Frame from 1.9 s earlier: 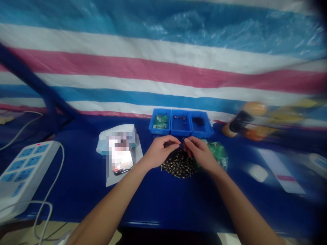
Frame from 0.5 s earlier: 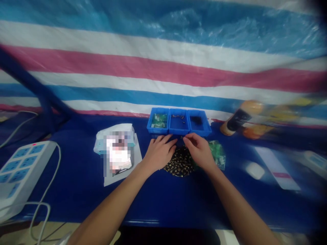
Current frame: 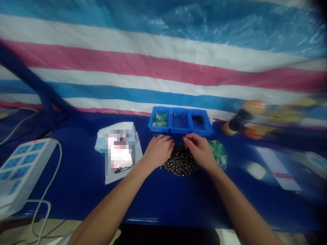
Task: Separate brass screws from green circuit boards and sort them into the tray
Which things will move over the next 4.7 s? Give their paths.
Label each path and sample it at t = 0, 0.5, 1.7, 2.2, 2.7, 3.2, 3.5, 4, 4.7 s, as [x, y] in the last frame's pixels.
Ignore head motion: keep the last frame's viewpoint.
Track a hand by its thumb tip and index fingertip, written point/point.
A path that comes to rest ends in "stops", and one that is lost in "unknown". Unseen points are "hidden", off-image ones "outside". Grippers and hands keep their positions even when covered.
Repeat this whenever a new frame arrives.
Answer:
left hand: [174, 144]/[176, 143] [164, 142]/[170, 142] [177, 140]/[179, 139] [169, 141]/[173, 139] [175, 146]/[176, 140] [175, 145]/[175, 144] [176, 140]/[178, 143] [179, 141]/[179, 144] [175, 140]/[176, 140]
right hand: [185, 139]/[184, 141] [186, 138]/[185, 141] [192, 133]/[194, 144] [194, 134]/[193, 134] [181, 138]/[183, 140] [183, 139]/[182, 140] [181, 145]/[180, 143] [184, 140]/[185, 148] [189, 137]/[191, 144]

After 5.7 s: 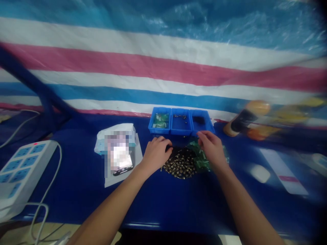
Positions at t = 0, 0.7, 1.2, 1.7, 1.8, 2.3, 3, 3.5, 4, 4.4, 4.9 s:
left hand: [172, 148]/[172, 147] [174, 149]/[173, 149] [175, 145]/[176, 145] [180, 145]/[181, 143] [181, 146]/[183, 142] [179, 146]/[180, 146] [172, 140]/[174, 140] [173, 150]/[173, 145] [173, 150]/[173, 150] stops
right hand: [199, 132]/[197, 136] [196, 134]/[195, 138] [187, 141]/[186, 141] [184, 144]/[182, 145] [183, 144]/[182, 145] [185, 140]/[187, 149] [202, 130]/[204, 132] [185, 146]/[181, 144] [180, 151]/[176, 150] stops

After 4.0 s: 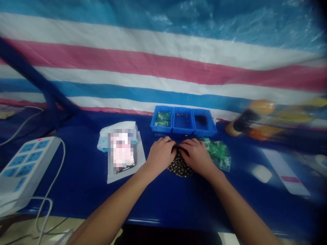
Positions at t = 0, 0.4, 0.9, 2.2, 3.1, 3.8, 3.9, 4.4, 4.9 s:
left hand: [174, 148]/[175, 148] [174, 148]/[174, 149] [174, 149]/[175, 150] [174, 150]/[176, 151] [177, 137]/[176, 137] [179, 137]/[177, 136] stops

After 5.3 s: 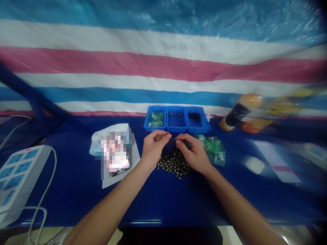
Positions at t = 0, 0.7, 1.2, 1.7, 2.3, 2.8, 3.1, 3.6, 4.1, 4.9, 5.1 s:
left hand: [171, 136]/[168, 135] [171, 135]/[167, 135] [175, 139]/[173, 139] [175, 139]/[172, 139] [174, 138]/[172, 137] [171, 135]/[168, 135] [173, 136]/[169, 136] [176, 138]/[172, 138] [174, 137]/[171, 137] [171, 135]/[167, 136] [171, 135]/[167, 136]
right hand: [179, 142]/[175, 141] [192, 129]/[194, 127] [175, 144]/[173, 138] [177, 143]/[174, 139] [181, 142]/[178, 134] [193, 128]/[194, 137] [189, 131]/[189, 132] [176, 143]/[174, 144] [176, 147]/[174, 147] [182, 137]/[184, 146] [197, 126]/[198, 127]

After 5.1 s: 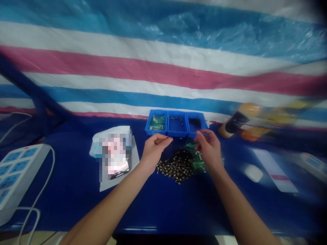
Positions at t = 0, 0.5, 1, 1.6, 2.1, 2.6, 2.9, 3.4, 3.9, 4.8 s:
left hand: [172, 139]/[168, 140] [177, 145]/[173, 146] [176, 144]/[173, 146] [176, 143]/[174, 145] [174, 140]/[172, 143] [170, 138]/[172, 140] [176, 142]/[175, 145] [178, 149]/[178, 148] [177, 148]/[178, 147] [172, 141]/[173, 144]
right hand: [198, 132]/[199, 133] [177, 149]/[175, 142] [181, 145]/[178, 147] [179, 146]/[178, 150] [183, 143]/[181, 147] [196, 133]/[196, 136] [186, 141]/[184, 138] [181, 144]/[179, 147] [180, 147]/[179, 150] [205, 130]/[203, 132]

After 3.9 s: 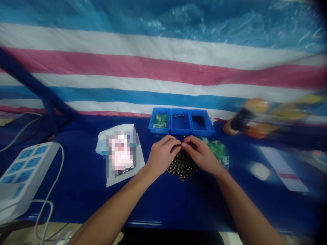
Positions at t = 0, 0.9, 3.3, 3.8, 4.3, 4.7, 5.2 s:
small green circuit board: hidden hidden [210, 136] [207, 134] [200, 133] [186, 138] [184, 141]
left hand: [181, 145]/[182, 145] [175, 138]/[177, 142] unknown
right hand: [183, 144]/[183, 147] [209, 127]/[207, 129] [209, 138]/[204, 133] [208, 136]/[204, 130] [202, 135]/[208, 119] [190, 142]/[190, 135] [185, 144]/[182, 141]

